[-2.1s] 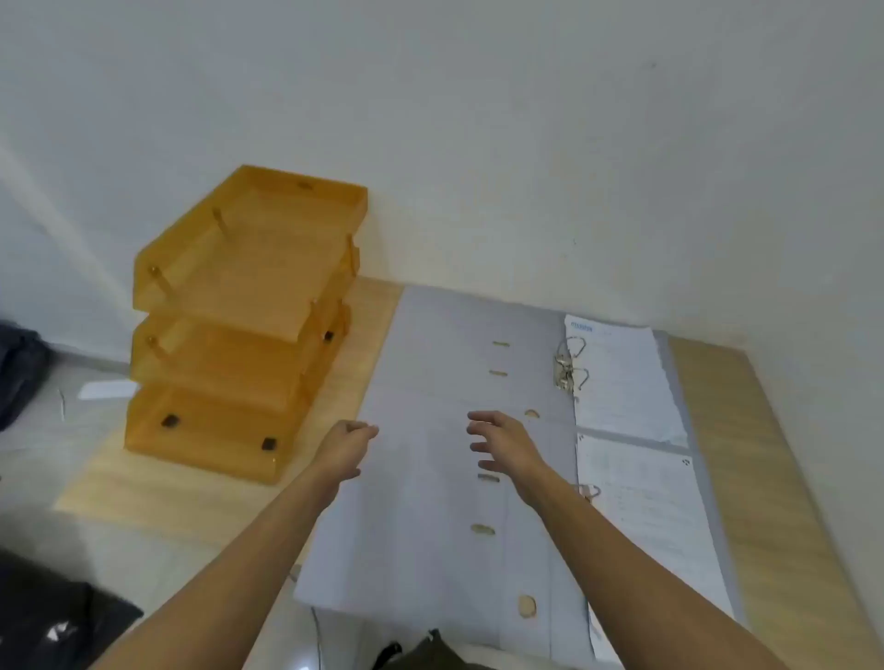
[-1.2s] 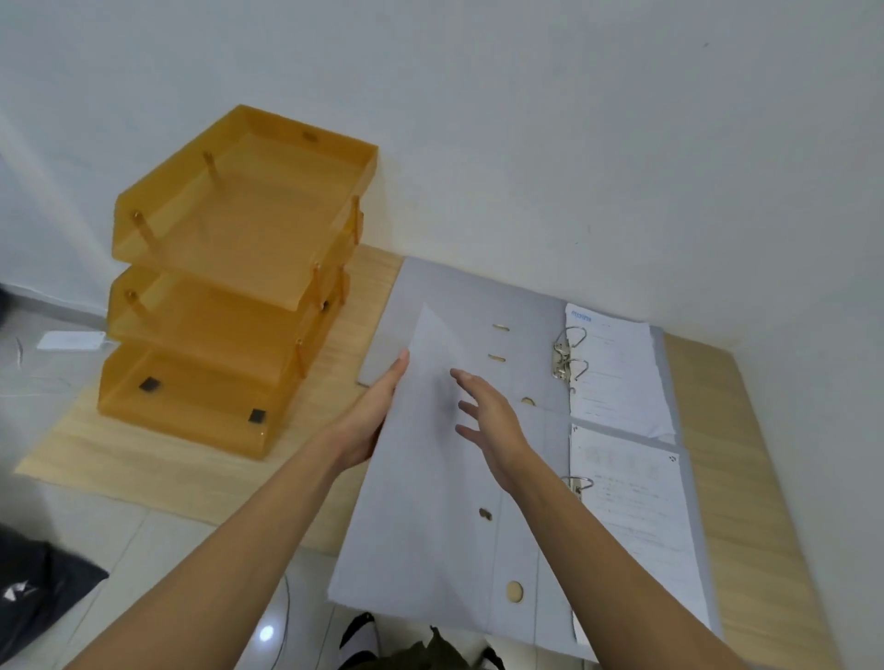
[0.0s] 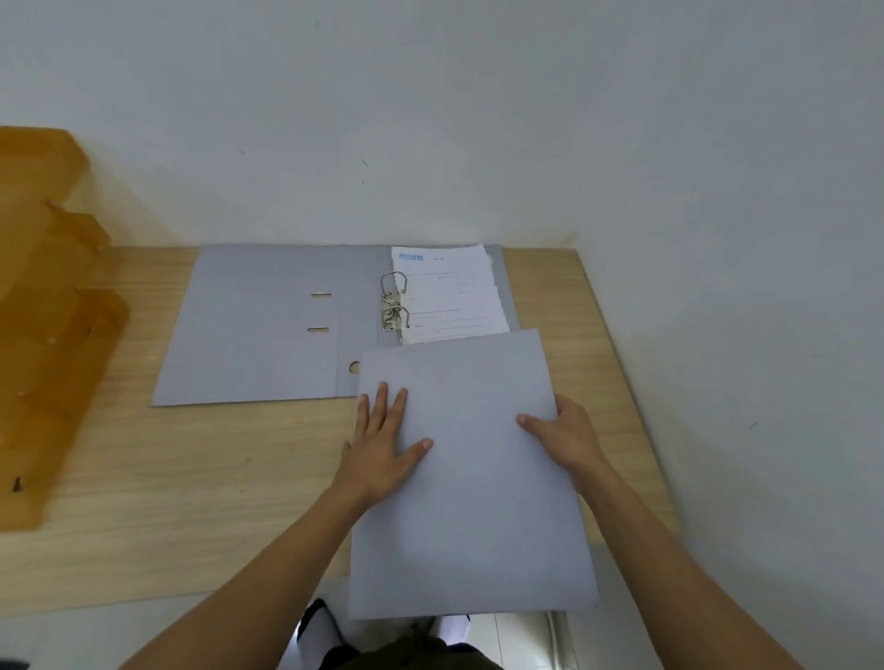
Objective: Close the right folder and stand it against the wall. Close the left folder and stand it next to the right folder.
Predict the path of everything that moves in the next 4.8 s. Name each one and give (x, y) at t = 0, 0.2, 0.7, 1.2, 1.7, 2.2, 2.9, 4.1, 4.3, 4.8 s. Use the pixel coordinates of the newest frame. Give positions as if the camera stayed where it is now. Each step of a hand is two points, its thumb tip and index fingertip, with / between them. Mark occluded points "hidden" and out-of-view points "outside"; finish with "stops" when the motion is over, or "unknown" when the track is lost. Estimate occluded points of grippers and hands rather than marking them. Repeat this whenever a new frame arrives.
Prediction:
grey lever arch folder: (470, 477) (475, 476) (460, 479) (480, 477) (549, 405) (621, 294) (637, 257) (639, 243) stops
left hand: (429, 438)/(401, 387) (434, 456)/(403, 401) (431, 478)/(389, 432) (414, 405)/(430, 433) (575, 387)/(552, 352) (644, 340)/(614, 263) (656, 316)/(623, 239) (582, 311)/(567, 299) (491, 339)/(481, 332) (273, 390)/(272, 394)
right hand: (518, 420)/(530, 407) (528, 428)/(553, 410) (472, 479)/(490, 426) (497, 445)/(515, 429) (592, 339)/(558, 334) (637, 334)/(660, 290) (676, 293)/(672, 281) (604, 322)/(593, 324) (529, 351)/(517, 360) (365, 369)/(361, 376)

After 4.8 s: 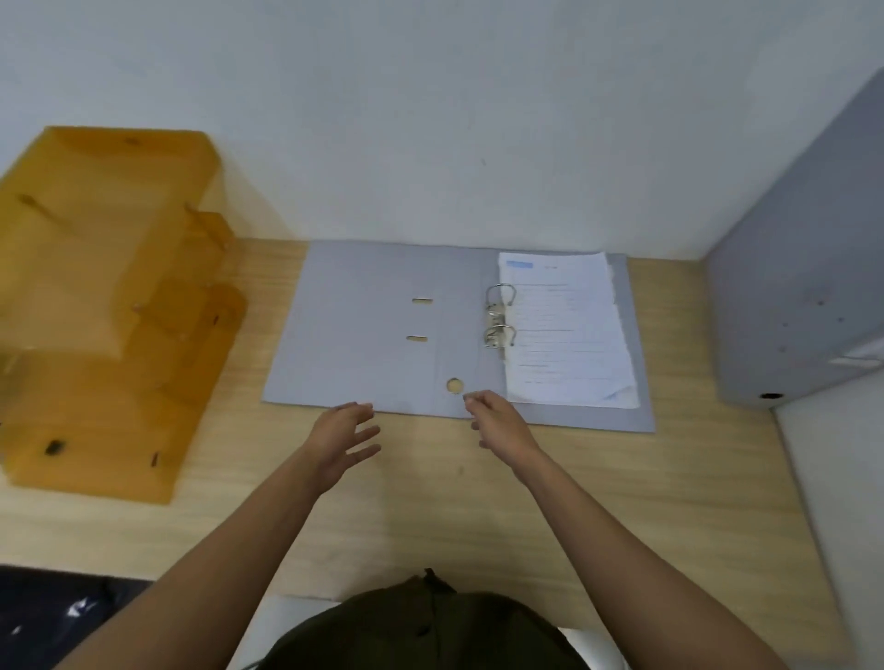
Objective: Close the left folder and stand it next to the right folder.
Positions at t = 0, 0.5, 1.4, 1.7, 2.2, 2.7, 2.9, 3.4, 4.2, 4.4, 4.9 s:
grey lever arch folder: (460, 332) (460, 332) (501, 315) (513, 323) (517, 348) (521, 369) (519, 366) (526, 368) (611, 303) (644, 305) (707, 302)
left hand: (373, 409)/(370, 409) (276, 382)/(266, 390) (451, 327)/(446, 303) (453, 355)/(437, 341) (474, 394)/(440, 380) (492, 424)/(454, 386) (489, 426)/(456, 387) (462, 357)/(495, 380) (704, 408)/(671, 334) (732, 425)/(698, 334) (735, 413)/(717, 345)
right hand: (467, 397)/(461, 401) (382, 389)/(392, 373) (426, 270)/(438, 270) (507, 342)/(498, 306) (588, 389)/(636, 334) (579, 435)/(584, 381) (546, 433)/(550, 383) (535, 365)/(553, 362) (694, 337)/(726, 267) (750, 368)/(786, 286) (776, 411)/(783, 360)

